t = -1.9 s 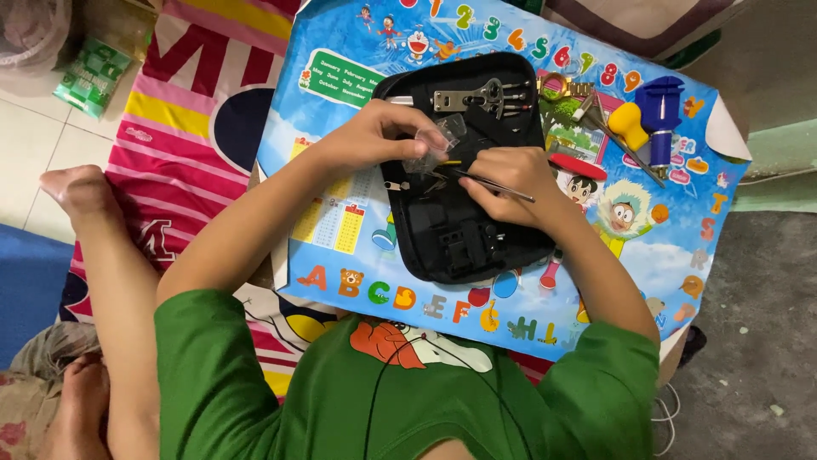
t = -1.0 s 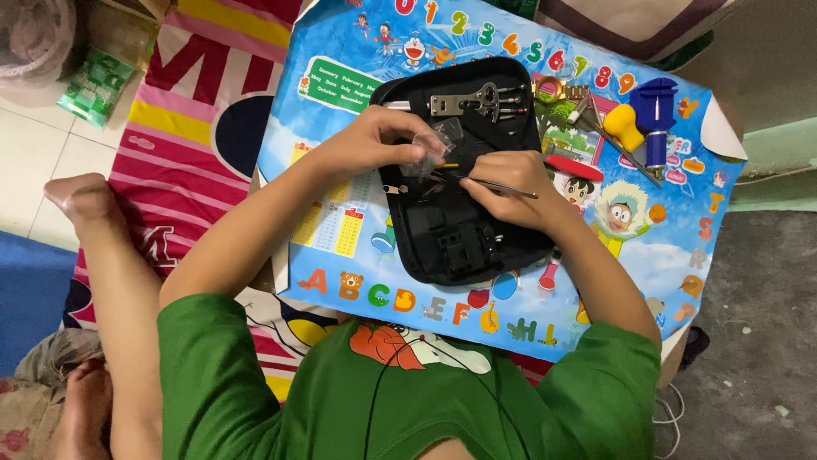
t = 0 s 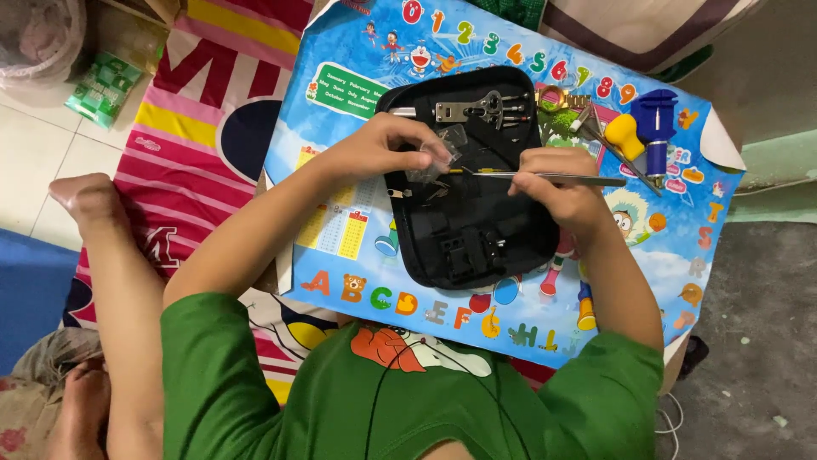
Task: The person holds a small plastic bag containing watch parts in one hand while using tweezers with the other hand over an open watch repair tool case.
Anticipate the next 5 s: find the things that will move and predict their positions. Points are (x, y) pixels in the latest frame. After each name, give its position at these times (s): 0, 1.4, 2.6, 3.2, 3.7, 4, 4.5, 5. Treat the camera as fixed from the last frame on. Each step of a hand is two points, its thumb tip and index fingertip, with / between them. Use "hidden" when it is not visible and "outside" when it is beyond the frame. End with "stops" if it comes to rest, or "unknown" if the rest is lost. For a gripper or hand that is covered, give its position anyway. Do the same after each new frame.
metal tweezers: (549, 178) (496, 187) (477, 184) (480, 185) (492, 188) (509, 186) (545, 174) (550, 165)
left hand: (436, 165)/(451, 157) (433, 153)/(447, 146) (434, 153)/(448, 148) (435, 153)/(449, 148) (434, 151)/(450, 145) (435, 152)/(448, 147) (441, 168)/(452, 160) (447, 181)/(455, 171)
right hand: (509, 171)/(515, 199) (465, 180)/(477, 193) (448, 182)/(454, 190) (450, 183)/(455, 193) (460, 189)/(459, 204) (474, 190)/(470, 205) (517, 173)/(496, 185) (524, 160)/(500, 170)

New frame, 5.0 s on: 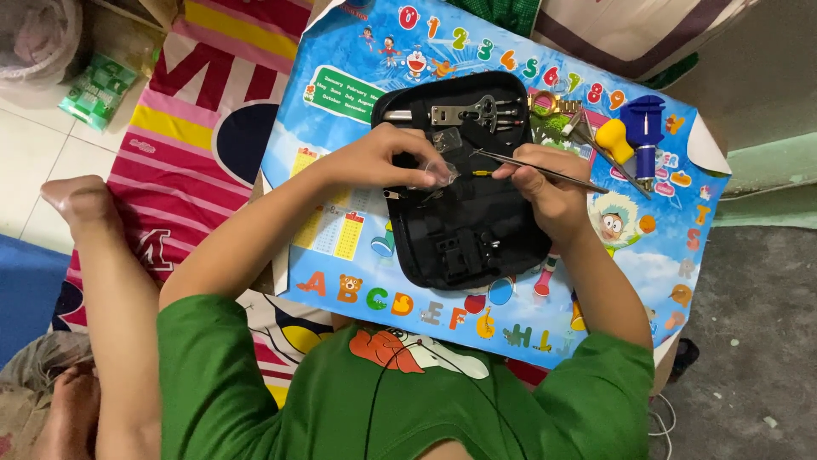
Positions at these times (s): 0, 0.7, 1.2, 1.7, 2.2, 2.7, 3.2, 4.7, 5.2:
small clear plastic bag of watch parts: (438, 174) (434, 171) (432, 171) (421, 151) (419, 146) (417, 149) (420, 149) (425, 164) (423, 160)
metal tweezers: (540, 170) (528, 171) (513, 175) (498, 187) (488, 200) (486, 198) (491, 200) (506, 191) (510, 192)
left hand: (440, 185)/(448, 176) (436, 179)/(446, 168) (434, 176)/(446, 168) (425, 146)/(439, 143) (419, 137)/(435, 136) (422, 141)/(436, 142) (422, 140)/(436, 140) (429, 168)/(444, 162) (429, 159)/(443, 155)
right hand: (515, 164)/(492, 175) (501, 164)/(483, 177) (482, 171)/(468, 179) (465, 177)/(473, 198) (456, 185)/(478, 201) (457, 185)/(478, 200) (460, 184)/(479, 202) (479, 181)/(486, 195) (477, 186)/(507, 201)

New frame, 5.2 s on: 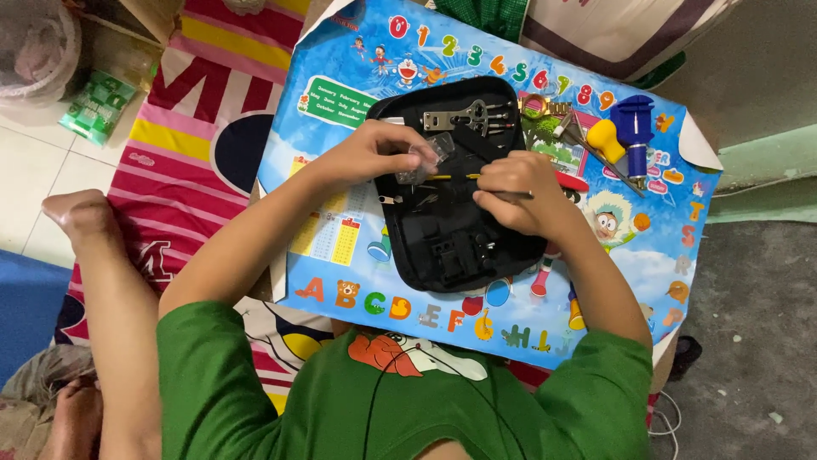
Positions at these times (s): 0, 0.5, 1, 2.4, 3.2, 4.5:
metal tweezers: (506, 193) (489, 176) (478, 188) (475, 188) (508, 178) (469, 190)
right hand: (473, 188)/(503, 202) (465, 186)/(485, 193) (449, 189)/(446, 191) (444, 182)/(449, 192) (465, 164)/(455, 167) (441, 186)/(449, 195)

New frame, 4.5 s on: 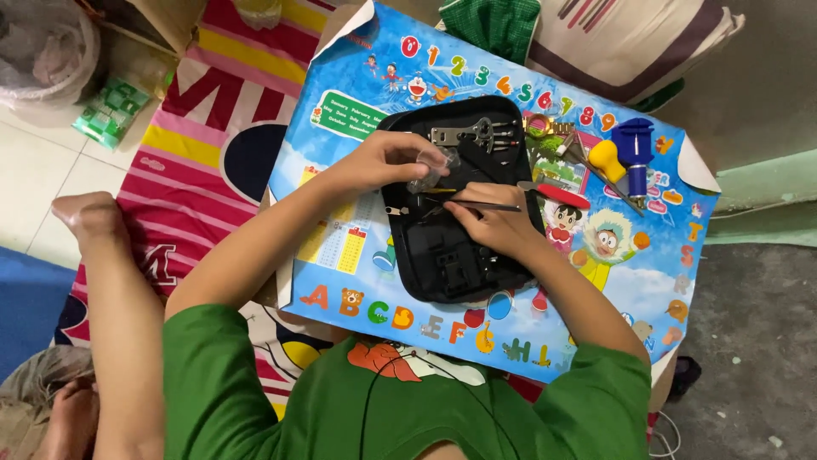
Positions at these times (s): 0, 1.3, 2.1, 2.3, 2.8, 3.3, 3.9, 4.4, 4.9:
metal tweezers: (474, 204) (532, 185) (521, 193) (498, 211) (485, 215) (484, 218) (485, 208) (475, 197) (466, 190)
right hand: (446, 200)/(453, 209) (490, 170)/(475, 178) (478, 182)/(478, 182) (457, 201)/(463, 205) (452, 208)/(462, 207) (451, 213)/(462, 211) (452, 204)/(463, 209) (438, 201)/(443, 209) (433, 196)/(448, 201)

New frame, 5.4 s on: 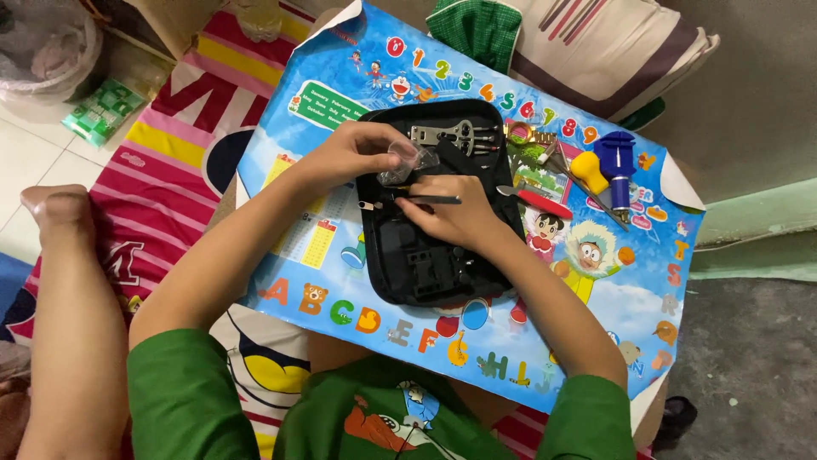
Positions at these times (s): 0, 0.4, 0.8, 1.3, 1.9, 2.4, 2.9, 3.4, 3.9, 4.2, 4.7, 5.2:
small clear plastic bag of watch parts: (400, 162) (399, 163) (398, 162) (397, 162) (400, 165) (408, 178) (407, 178) (407, 176) (400, 168) (394, 160) stops
metal tweezers: (428, 199) (435, 205) (439, 204) (448, 199) (477, 198) (474, 208) (470, 209) (465, 208) (477, 214) (468, 197) (452, 201) (455, 200)
left hand: (405, 161)/(418, 149) (406, 163)/(417, 151) (405, 160)/(416, 148) (401, 160)/(413, 148) (403, 164)/(415, 153) (412, 188)/(421, 174) (412, 188)/(422, 173) (412, 188)/(422, 173) (404, 173)/(417, 161) (399, 157)/(413, 147) stops
right hand: (398, 201)/(419, 210) (403, 198)/(423, 213) (406, 197)/(422, 213) (411, 194)/(424, 214) (439, 178)/(442, 208) (444, 186)/(437, 199) (438, 189)/(433, 199) (435, 186)/(432, 197) (447, 193)/(441, 221) (432, 183)/(445, 216) (426, 191)/(449, 215) (426, 193)/(447, 215)

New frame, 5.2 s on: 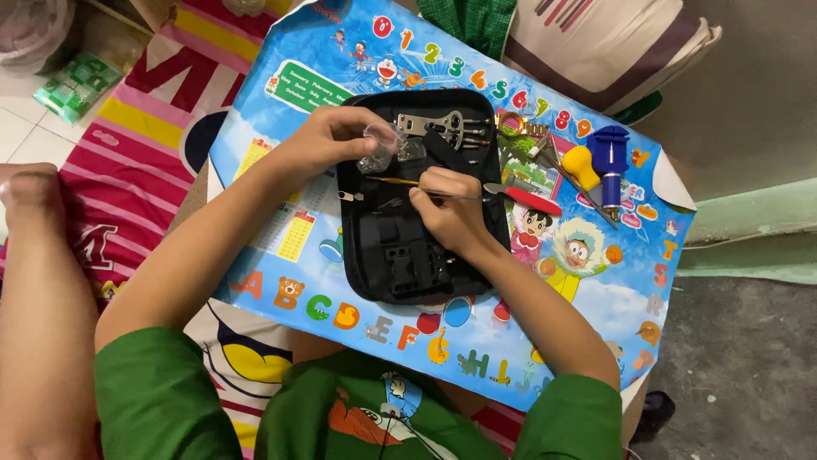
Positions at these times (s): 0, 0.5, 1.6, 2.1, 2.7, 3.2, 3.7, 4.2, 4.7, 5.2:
metal tweezers: (443, 194) (442, 195) (447, 194) (450, 189) (466, 188) (459, 195) (456, 187) (432, 192) (437, 184) (446, 176)
left hand: (384, 145)/(397, 136) (382, 141)/(398, 131) (389, 150)/(401, 138) (382, 137)/(395, 132) (383, 145)/(394, 133) (388, 147)/(398, 130) (389, 145)/(398, 130) (378, 136)/(381, 125) (384, 135)/(387, 125) (386, 142)/(392, 131)
right hand: (413, 185)/(434, 209) (409, 184)/(432, 208) (409, 168)/(396, 181) (414, 174)/(396, 176) (429, 173)/(407, 179) (422, 184)/(402, 193) (423, 177)/(404, 166) (393, 185)/(377, 167) (401, 186)/(393, 172) (408, 178)/(403, 178)

